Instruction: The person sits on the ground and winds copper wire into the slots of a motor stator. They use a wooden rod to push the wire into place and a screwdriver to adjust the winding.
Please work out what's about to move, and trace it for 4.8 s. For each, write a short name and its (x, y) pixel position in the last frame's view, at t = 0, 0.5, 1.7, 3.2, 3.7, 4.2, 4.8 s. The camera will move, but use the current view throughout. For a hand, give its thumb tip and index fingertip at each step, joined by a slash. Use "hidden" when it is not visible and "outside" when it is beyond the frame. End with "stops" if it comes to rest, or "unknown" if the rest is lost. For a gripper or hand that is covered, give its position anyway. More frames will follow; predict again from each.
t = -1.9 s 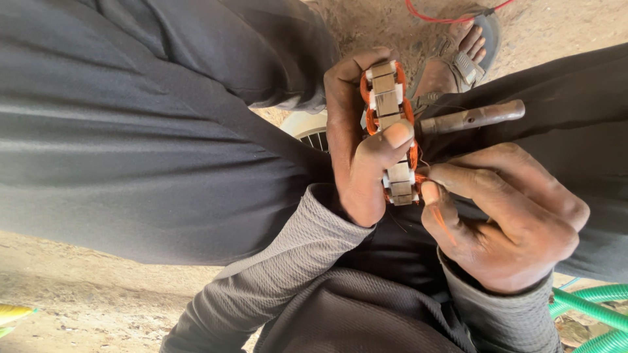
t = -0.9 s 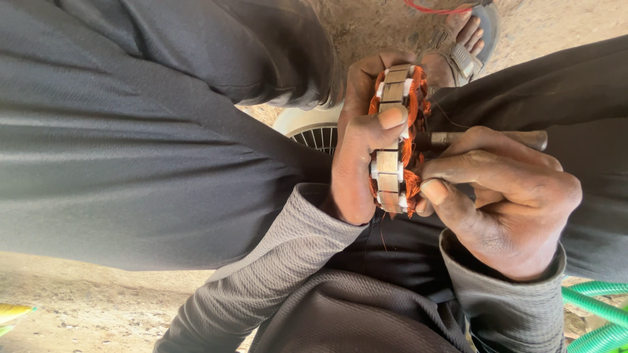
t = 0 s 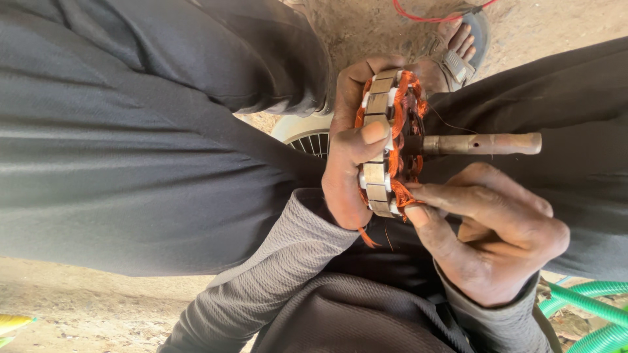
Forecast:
motor stator with copper windings and shaft: (395, 144) (389, 141) (398, 136) (389, 139) (388, 141) (384, 138) (369, 130)
left hand: (382, 130)/(393, 74) (379, 133)/(389, 72) (410, 125)/(381, 72) (377, 125)/(382, 74) (380, 126)/(383, 67) (374, 125)/(380, 65) (352, 110)/(356, 57)
right hand: (412, 204)/(426, 178) (421, 194)/(432, 181) (440, 180)/(452, 164) (427, 180)/(446, 160) (434, 194)/(437, 186) (446, 184)/(457, 155) (370, 228)/(399, 165)

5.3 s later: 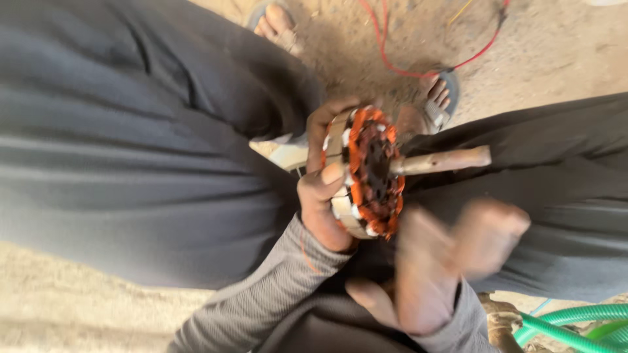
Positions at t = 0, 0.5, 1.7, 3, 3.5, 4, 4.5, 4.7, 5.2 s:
motor stator with copper windings and shaft: (366, 173) (367, 173) (406, 222) (399, 213) (407, 210) (470, 152) (468, 138) (466, 148) (465, 142)
left hand: (342, 169)/(351, 102) (340, 178)/(357, 109) (336, 194)/(426, 153) (332, 172)/(370, 173) (350, 151)/(388, 160) (399, 194)/(410, 155) (407, 176)/(403, 133) (425, 174)/(401, 115) (421, 171)/(400, 115)
right hand: (326, 268)/(392, 191) (375, 241)/(400, 220) (451, 210)/(475, 179) (428, 173)/(403, 153) (451, 276)/(439, 244) (485, 214)/(489, 187) (490, 203)/(504, 199) (499, 208)/(511, 220) (494, 213)/(486, 215)

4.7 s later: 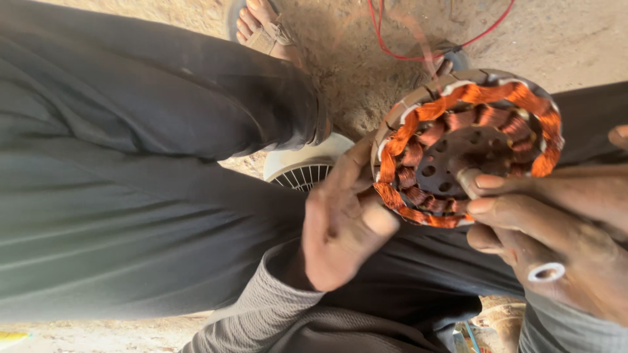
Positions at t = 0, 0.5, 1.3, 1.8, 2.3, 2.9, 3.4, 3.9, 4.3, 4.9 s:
motor stator with copper windings and shaft: (465, 147) (457, 150) (461, 159) (472, 143) (474, 143) (491, 136) stops
left hand: (397, 205)/(381, 128) (393, 202)/(379, 128) (415, 214)/(393, 132) (423, 216)/(400, 136) (448, 243)/(367, 118) (395, 191)/(383, 161) (381, 183)/(382, 172) (371, 183)/(378, 178) (367, 185)/(368, 175) (367, 198)/(365, 192)
right hand: (500, 214)/(513, 227) (496, 219)/(487, 220) (514, 209)/(487, 201) (530, 215)/(508, 191) (545, 204)/(508, 196) (532, 184)/(508, 175) (547, 196)/(511, 197) (539, 191)/(507, 194) (555, 191)/(521, 191) (529, 222)/(507, 196)

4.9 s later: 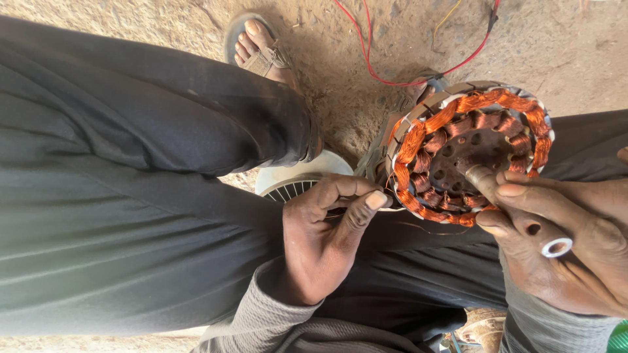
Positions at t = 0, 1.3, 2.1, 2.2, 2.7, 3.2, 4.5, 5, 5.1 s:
motor stator with copper windings and shaft: (469, 155) (433, 4) (421, 20) (421, 20) (421, 20) (421, 20) (421, 20) (417, 27) (417, 24)
left hand: (361, 209)/(359, 204) (360, 57)/(360, 53) (371, 65)/(365, 62) (371, 64)/(367, 63) (363, 50)/(362, 53) (393, 43)/(380, 44) outside outside outside
right hand: (507, 233)/(487, 209) (428, 42)/(439, 20) (443, 57)/(450, 48) (422, 76)/(421, 72) (374, 65)/(373, 74) (367, 62)/(367, 71) outside/(471, 2) (423, 4)/outside outside

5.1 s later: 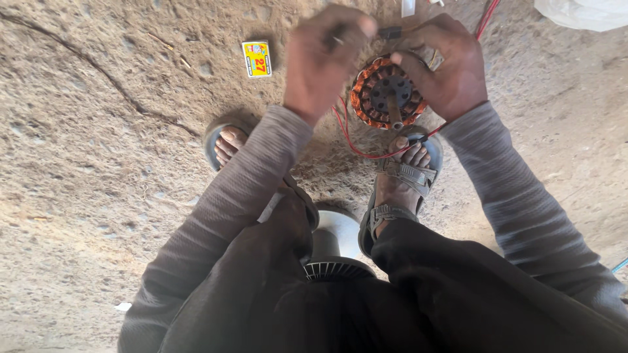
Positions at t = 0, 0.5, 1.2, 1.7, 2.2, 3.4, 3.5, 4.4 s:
motor stator with copper windings and shaft: (390, 92) (392, 91) (391, 91) (392, 91) (394, 91) (391, 89) (392, 89) (413, 96)
yellow-handled screwdriver: (390, 32) (390, 32) (390, 32) (390, 32) (390, 32) (368, 25) (367, 24) (205, 85)
left hand: (363, 31)/(362, 31) (368, 75)/(363, 66) (367, 69)/(366, 64) (374, 73)/(362, 63) (360, 66)/(371, 50) unknown
right hand: (397, 55)/(405, 52) (390, 63)/(395, 46) (388, 55)/(394, 46) (388, 55)/(391, 46) (388, 49)/(392, 41) (395, 58)/(399, 48) (396, 58)/(401, 47) (393, 102)/(406, 45)

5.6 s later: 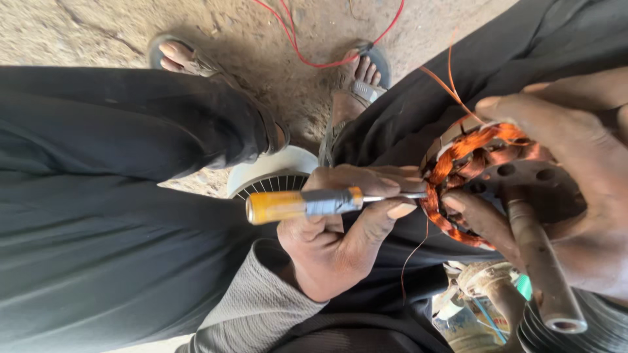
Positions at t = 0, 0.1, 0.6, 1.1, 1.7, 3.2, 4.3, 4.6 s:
motor stator with copper windings and shaft: (502, 182) (504, 181) (513, 189) (509, 193) (508, 186) (537, 209) (539, 187) (536, 186)
yellow-handled screwdriver: (329, 202) (342, 223) (355, 245) (371, 228) (396, 254) (405, 219) (426, 201) (425, 204)
left hand: (397, 210)/(376, 195) (404, 224)/(383, 207) (423, 227)/(401, 206) (366, 218)/(389, 191) (427, 215)/(419, 201) (451, 212)/(459, 197) (442, 189)/(472, 169) (452, 185)/(470, 172)
right hand: (458, 188)/(472, 114) (454, 184)/(467, 109) (437, 212)/(439, 214) (441, 225)/(440, 232) (469, 194)/(467, 185) (515, 219)/(508, 166) (488, 191)/(535, 127) (484, 186)/(528, 120)

